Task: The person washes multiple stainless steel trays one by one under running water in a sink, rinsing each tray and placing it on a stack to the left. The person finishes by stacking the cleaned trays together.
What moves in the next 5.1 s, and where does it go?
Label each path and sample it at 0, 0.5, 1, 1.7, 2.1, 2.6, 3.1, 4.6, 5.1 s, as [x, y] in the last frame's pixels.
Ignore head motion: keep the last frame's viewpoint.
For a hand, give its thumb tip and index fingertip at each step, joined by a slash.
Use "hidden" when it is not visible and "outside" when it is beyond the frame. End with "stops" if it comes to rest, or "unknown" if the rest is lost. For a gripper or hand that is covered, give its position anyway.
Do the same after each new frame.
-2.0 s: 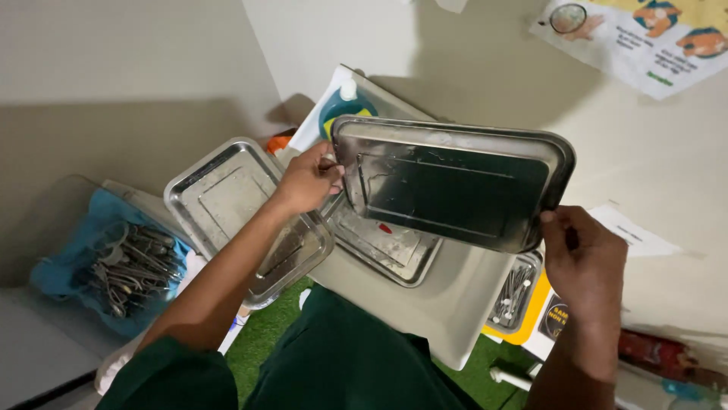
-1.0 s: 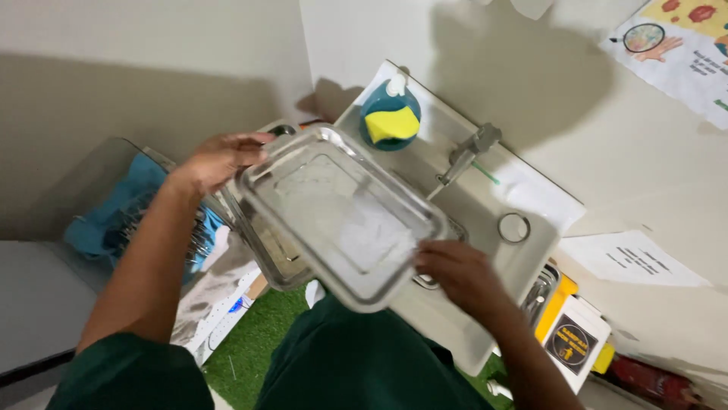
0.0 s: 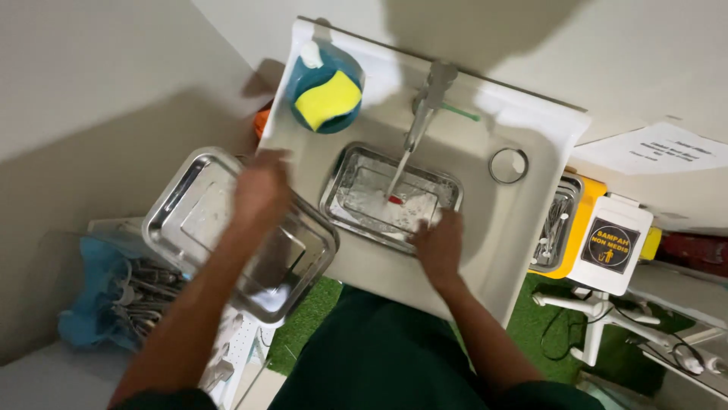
stainless steel tray with red sticker: [391, 199] [394, 206] [439, 210] [392, 195] [385, 200] [438, 204] [461, 211] [448, 201] [457, 228]
left hand: [278, 168]/[285, 157] [332, 185]/[327, 179] [369, 186]/[361, 188] [334, 186]/[321, 179] [349, 191]/[334, 175] [366, 173]/[354, 163] [386, 175]/[384, 168] [375, 173]/[367, 163] [387, 182]/[395, 187]
right hand: [420, 222]/[442, 210] [451, 217]/[457, 206] [495, 223]/[512, 212] [445, 202]/[451, 193] [424, 198]/[430, 186] [505, 225]/[518, 216] [536, 233]/[548, 221] [505, 237]/[522, 216] [526, 294]/[522, 279]

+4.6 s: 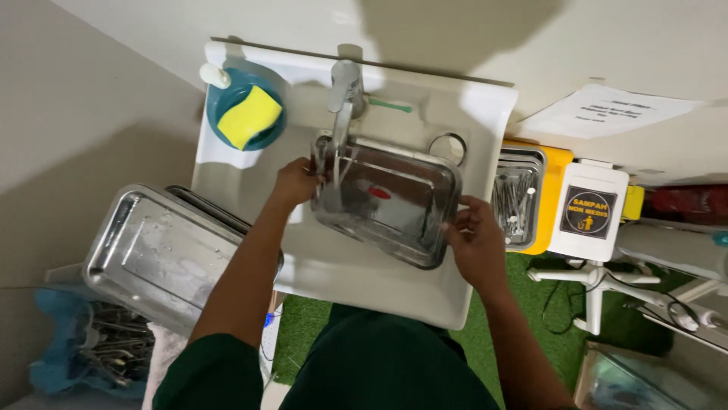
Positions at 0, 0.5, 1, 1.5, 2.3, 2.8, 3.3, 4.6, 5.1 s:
stainless steel tray with red sticker: [384, 199] [391, 227] [370, 219] [360, 198] [363, 206] [340, 193] [338, 185] [391, 220] [338, 214]
left hand: [320, 179]/[312, 169] [334, 186]/[344, 189] [299, 181]/[304, 187] [292, 194]/[293, 199] [307, 172]/[292, 197] [287, 194]/[256, 207] [282, 200]/[266, 195] [330, 196]/[319, 210] [290, 211]/[259, 220]
right hand: [444, 227]/[459, 202] [460, 285]/[451, 272] [446, 261]/[434, 264] [424, 228]/[429, 216] [430, 224]/[445, 206] [414, 220]/[420, 199] [406, 203]/[415, 186] [440, 245]/[476, 214] [406, 228]/[413, 211]

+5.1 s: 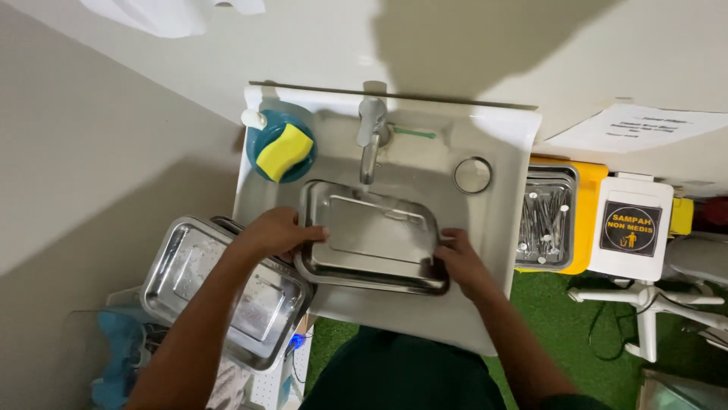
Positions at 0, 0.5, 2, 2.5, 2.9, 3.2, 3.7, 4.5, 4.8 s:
stainless steel tray with red sticker: [371, 237] [329, 255] [230, 266] [240, 266] [238, 268] [245, 266] [240, 269] stops
small round steel cup: [472, 175] [472, 175] [361, 212] [358, 214] [359, 215] [358, 214] [360, 218] [354, 213] [350, 216]
left hand: [328, 235]/[299, 244] [309, 250]/[308, 243] [209, 282]/[209, 260] [221, 279]/[224, 262] [220, 282]/[223, 263] [225, 281]/[229, 263] [221, 285]/[224, 268] [215, 289]/[220, 275] [216, 288]/[222, 275]
right hand: [438, 250]/[443, 233] [404, 227]/[411, 210] [344, 231]/[358, 194] [347, 221]/[355, 203] [345, 229]/[354, 204] [344, 230]/[354, 204] [357, 203]/[355, 196] [362, 202]/[348, 205] [353, 207]/[345, 210]

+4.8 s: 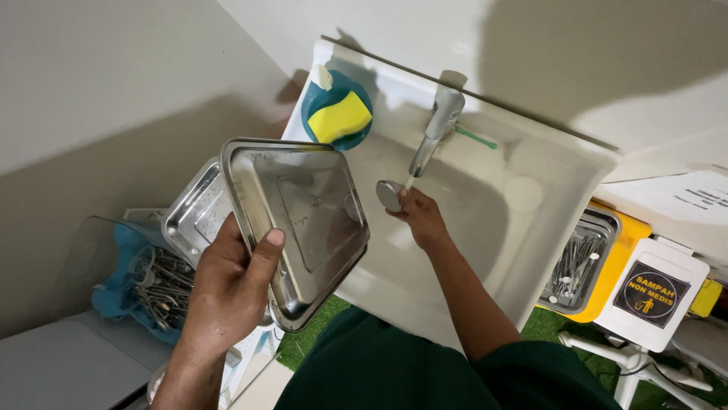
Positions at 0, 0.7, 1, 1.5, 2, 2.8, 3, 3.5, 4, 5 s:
stainless steel tray with red sticker: [297, 227] [303, 228] [314, 232] [335, 241] [262, 267] [254, 256] [261, 246] [285, 255] [262, 263] [260, 247]
stack of stainless steel trays: hidden hidden hidden hidden hidden hidden hidden [337, 223] [304, 236] [255, 254]
small round steel cup: [390, 196] [402, 199] [439, 208] [450, 222] [493, 155] [520, 143] stops
left hand: [277, 235]/[279, 222] [283, 237]/[285, 217] [293, 238]/[294, 218] [314, 248]/[318, 223] [234, 309]/[233, 282] [319, 321]/[323, 311] [330, 307]/[330, 296] [365, 324]/[337, 292] [375, 319]/[354, 301] [247, 287]/[273, 275]
right hand: [404, 189]/[392, 189] [426, 190]/[410, 189] [459, 203]/[448, 196] [457, 231]/[457, 229] [488, 180]/[485, 170] [328, 247]/[324, 237] [333, 258]/[336, 232] [377, 286]/[401, 249] [521, 329]/[521, 321] [269, 228]/[289, 219]

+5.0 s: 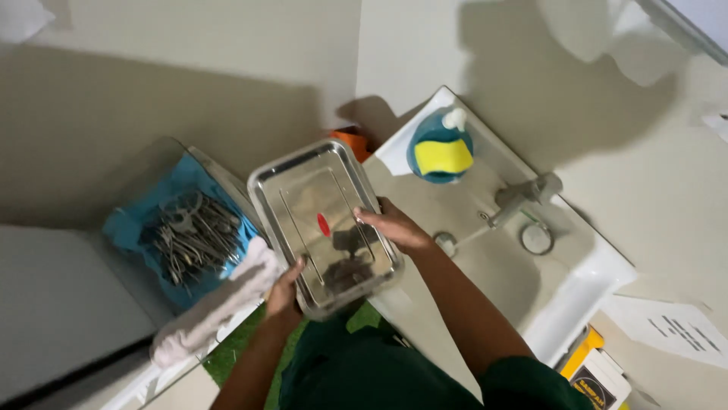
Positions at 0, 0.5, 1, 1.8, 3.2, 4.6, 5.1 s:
stainless steel tray with red sticker: [325, 225] [373, 211] [584, 179] [560, 215] [508, 274] [486, 355] [466, 276]
stack of stainless steel trays: [325, 230] [368, 194] [592, 155] [592, 176] [544, 242] [577, 272] [519, 241]
left hand: [300, 258]/[314, 257] [349, 258]/[348, 251] [512, 215]/[510, 211] [515, 223]/[511, 214] [471, 228]/[484, 211] [482, 218]/[493, 200] [469, 236]/[479, 210]
right hand: [355, 211]/[360, 210] [421, 215]/[439, 189] [681, 254]/outside [644, 276]/outside [591, 303]/[711, 290] [574, 320]/[578, 309] [574, 324]/[648, 306]

